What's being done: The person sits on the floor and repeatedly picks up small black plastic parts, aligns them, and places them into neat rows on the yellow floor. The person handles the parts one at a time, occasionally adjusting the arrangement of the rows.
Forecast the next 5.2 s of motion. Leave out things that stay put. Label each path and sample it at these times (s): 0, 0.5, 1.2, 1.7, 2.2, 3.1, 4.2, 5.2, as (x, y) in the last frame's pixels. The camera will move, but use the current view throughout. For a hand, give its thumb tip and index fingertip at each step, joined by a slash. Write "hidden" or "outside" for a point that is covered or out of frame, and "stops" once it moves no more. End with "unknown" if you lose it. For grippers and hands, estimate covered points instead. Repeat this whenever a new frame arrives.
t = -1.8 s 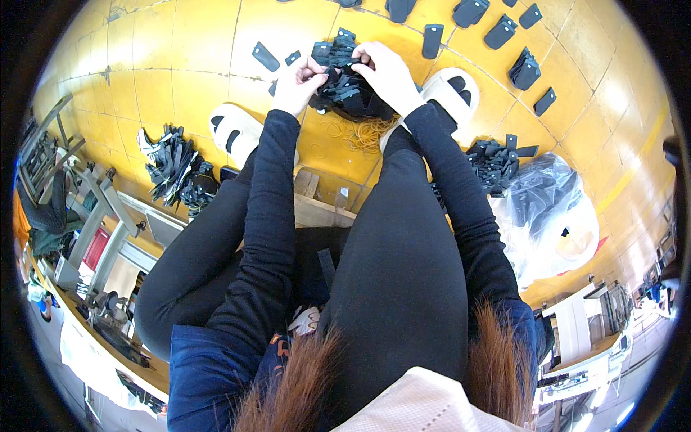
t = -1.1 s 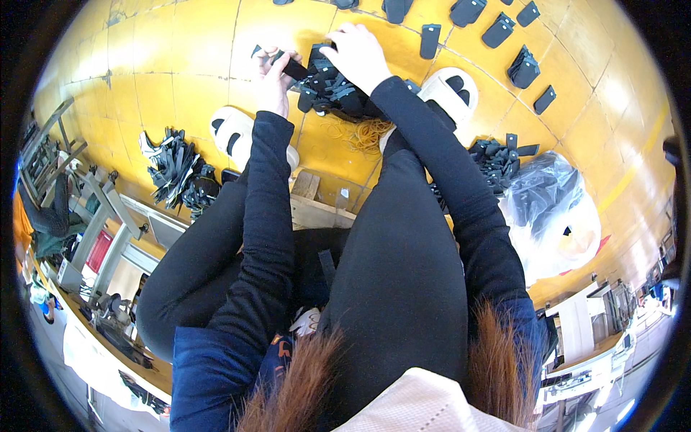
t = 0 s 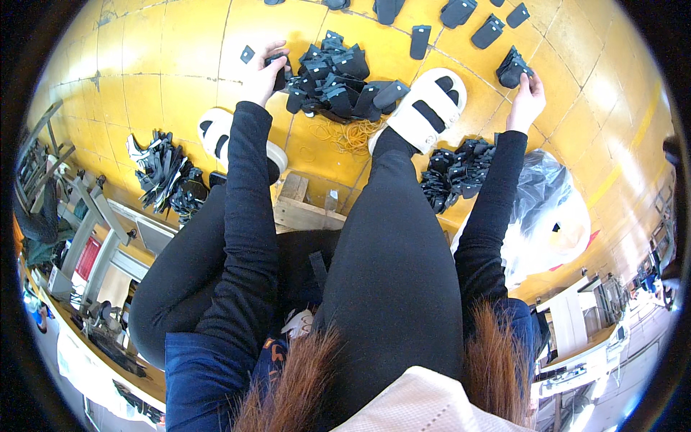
black flat part with label: (278, 71) (279, 64) (291, 71) (286, 64) (286, 68) (287, 70) (285, 69) (294, 66)
black flat part with label: hidden hidden (316, 64) (325, 43) hidden hidden hidden hidden
left hand: (284, 60)/(284, 43) (286, 64)/(279, 39) (317, 77)/(304, 73) (301, 65)/(305, 49) (307, 75)/(304, 68) (306, 70)/(302, 66) (304, 70)/(305, 68) (310, 58)/(315, 60)
right hand: (523, 73)/(530, 69) (498, 59)/(525, 50) (333, 71)/(325, 59) (331, 39)/(332, 33) outside (321, 68)/(320, 63) (332, 57)/(326, 48) (333, 63)/(334, 59)

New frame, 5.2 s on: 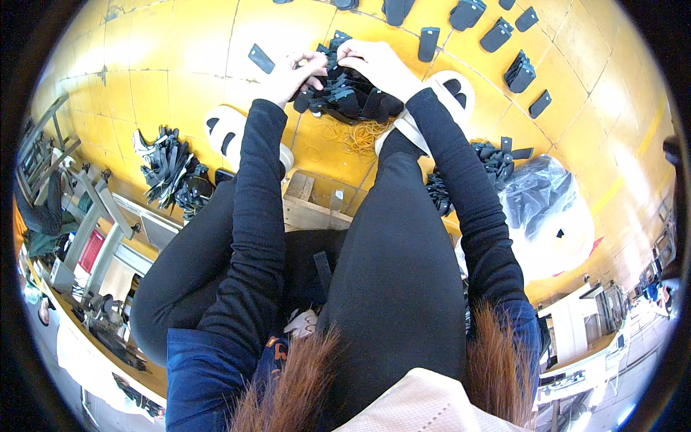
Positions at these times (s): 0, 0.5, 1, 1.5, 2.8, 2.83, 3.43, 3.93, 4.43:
black flat part with label: (302, 65) (304, 65) (319, 73) (287, 66) hidden hidden hidden (292, 62) (252, 7)
black flat part with label: hidden hidden hidden hidden (405, 49) (408, 44) (482, 10) outside (511, 3)
left hand: (319, 58)/(323, 60) (326, 63)/(321, 62) (312, 56)/(313, 54) (280, 39)/(283, 31) (316, 51)/(323, 58) (316, 51)/(323, 57) (309, 43)/(306, 58) (292, 63)/(301, 43) (244, 8)/(239, 3)
right hand: (342, 63)/(342, 60) (345, 72)/(341, 62) (340, 62)/(340, 54) (352, 88)/(356, 77) (409, 55)/(409, 51) (414, 50)/(414, 46) (490, 18)/(491, 13) (513, 2)/outside (477, 48)/(479, 39)

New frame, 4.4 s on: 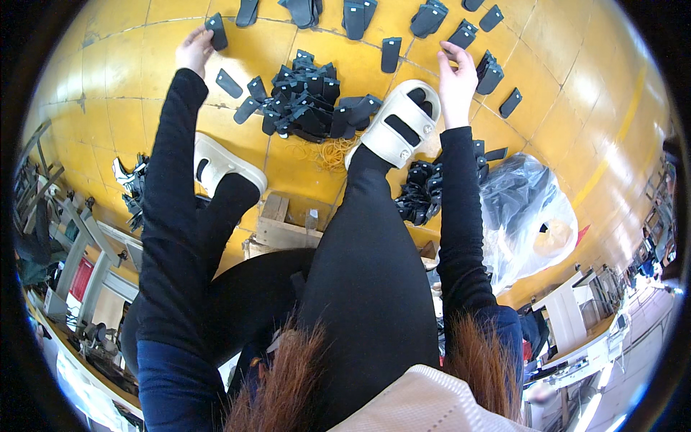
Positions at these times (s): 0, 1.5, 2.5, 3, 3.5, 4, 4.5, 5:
black flat part with label: (217, 31) (212, 18) stops
black flat part with label: hidden hidden hidden (301, 74) (275, 78) (267, 107) (295, 77) (302, 15)
left hand: (211, 32)/(206, 27) (310, 85)/(317, 72) (307, 86)/(308, 77) (303, 71)/(300, 68) (276, 75)/(268, 64) (269, 102)/(259, 103) (302, 75)/(299, 63) (297, 16)/(292, 11)
right hand: (441, 53)/(442, 43) (367, 95)/(367, 91) (338, 98)/(340, 90) (352, 91)/(356, 84) (330, 86)/(324, 70) (333, 88)/(335, 83) (350, 72)/(349, 62) (365, 56)/(367, 38)

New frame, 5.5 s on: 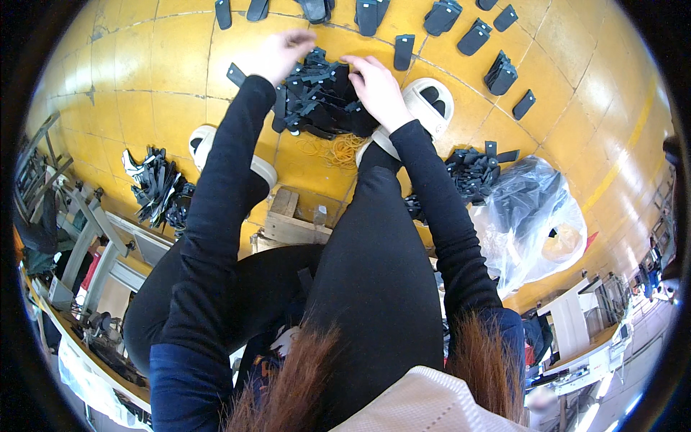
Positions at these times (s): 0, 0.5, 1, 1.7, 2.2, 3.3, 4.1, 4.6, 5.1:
black flat part with label: hidden (343, 81) (353, 79) (363, 61) (412, 61) outside stops
left hand: (312, 44)/(312, 36) (312, 83)/(307, 77) (293, 84)/(290, 83) (333, 80)/(338, 69) (333, 80)/(337, 72) (326, 78)/(329, 61) (334, 80)/(335, 70) (334, 82)/(337, 67) (338, 80)/(336, 74)
right hand: (352, 75)/(347, 62) (358, 73)/(359, 68) (365, 71)/(364, 66) (377, 60)/(378, 52) (424, 49)/(424, 44) (500, 0)/outside (351, 89)/(354, 82) stops

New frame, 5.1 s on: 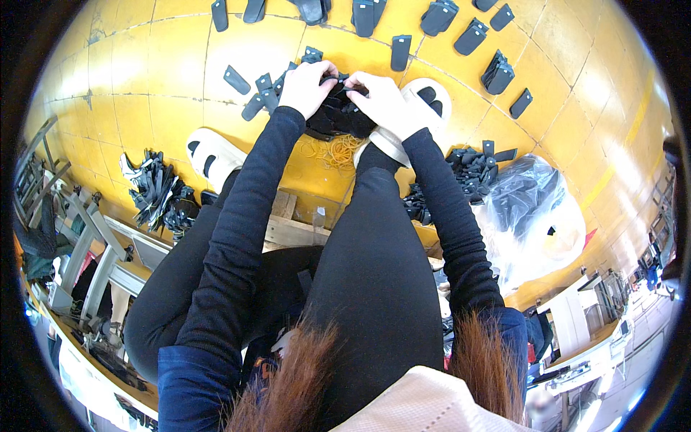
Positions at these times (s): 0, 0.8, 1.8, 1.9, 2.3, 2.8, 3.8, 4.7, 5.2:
black flat part with label: (236, 79) (236, 79) (236, 79) (236, 79) (236, 79) (236, 79) (233, 76) (309, 47) (322, 52)
black flat part with label: (401, 52) (401, 52) (401, 52) (401, 52) (401, 52) (401, 52) (400, 51) (395, 60) (383, 72)
left hand: (335, 81)/(333, 75) (327, 80)/(328, 72) (326, 77)/(328, 69) (326, 78)/(329, 69) (326, 79)/(329, 69) (285, 60)/(284, 51) (246, 79)/(231, 85) (308, 56)/(299, 52) (315, 63)/(313, 59)
right hand: (349, 92)/(350, 83) (354, 82)/(354, 69) (352, 82)/(354, 71) (353, 82)/(354, 71) (357, 78)/(357, 66) (406, 63)/(407, 53) (399, 63)/(409, 46) (400, 60)/(401, 53) (393, 71)/(393, 61)

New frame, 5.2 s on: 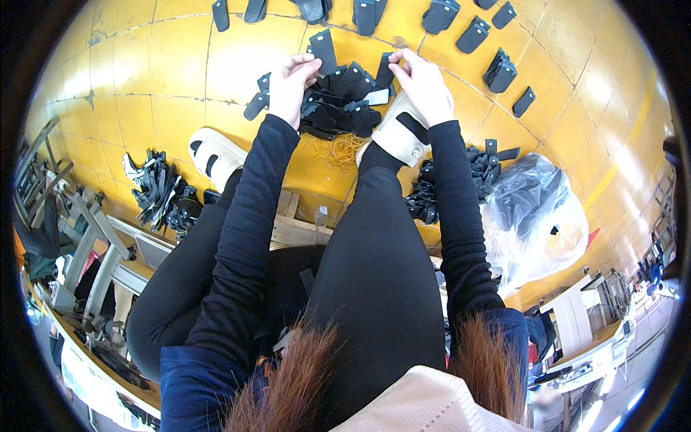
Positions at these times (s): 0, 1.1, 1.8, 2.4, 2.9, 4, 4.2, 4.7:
bunch of black flat parts: hidden hidden hidden (321, 98) (276, 83) (301, 134) (295, 127) (266, 81)
black flat part with label: hidden hidden hidden hidden hidden (251, 110) (279, 49) (282, 103)
left hand: (317, 62)/(315, 58) (224, 123)/(228, 115) (317, 130)/(324, 101) (314, 134)/(324, 112) (235, 81)/(269, 61) (292, 125)/(312, 110) (282, 116)/(305, 98) (267, 90)/(285, 79)
right hand: (395, 69)/(395, 59) (373, 72)/(372, 59) (323, 81)/(318, 67) (322, 88)/(325, 73) (288, 78)/(291, 65) (248, 93)/(250, 82) (286, 35)/(284, 25) (286, 86)/(280, 69)

